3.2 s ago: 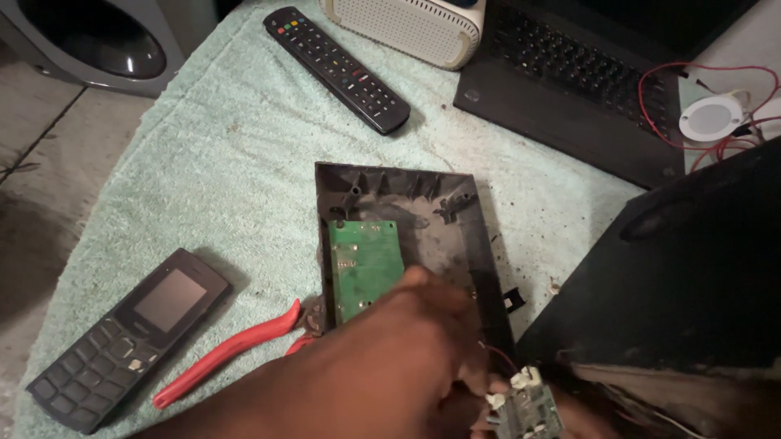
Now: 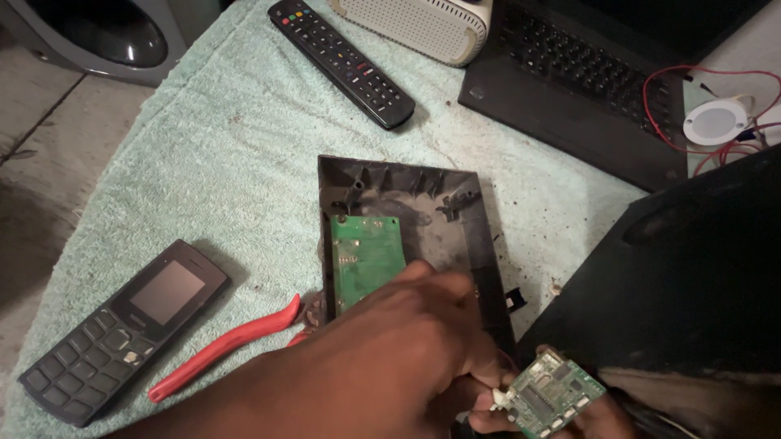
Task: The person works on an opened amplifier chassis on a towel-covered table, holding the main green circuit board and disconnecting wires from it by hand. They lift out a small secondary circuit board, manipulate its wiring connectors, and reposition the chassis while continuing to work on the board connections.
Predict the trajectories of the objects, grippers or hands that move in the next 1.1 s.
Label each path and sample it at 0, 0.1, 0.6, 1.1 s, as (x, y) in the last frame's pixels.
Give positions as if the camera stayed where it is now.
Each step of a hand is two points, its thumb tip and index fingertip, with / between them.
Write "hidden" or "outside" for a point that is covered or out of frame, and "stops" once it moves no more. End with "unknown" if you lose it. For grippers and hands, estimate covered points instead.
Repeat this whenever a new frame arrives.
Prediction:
small green circuit board with white connectors: (550, 393) (549, 394) (538, 390) (527, 400)
left hand: (459, 420)/(483, 391) (459, 423)/(488, 387) (463, 419)/(480, 385) (473, 412)/(469, 401)

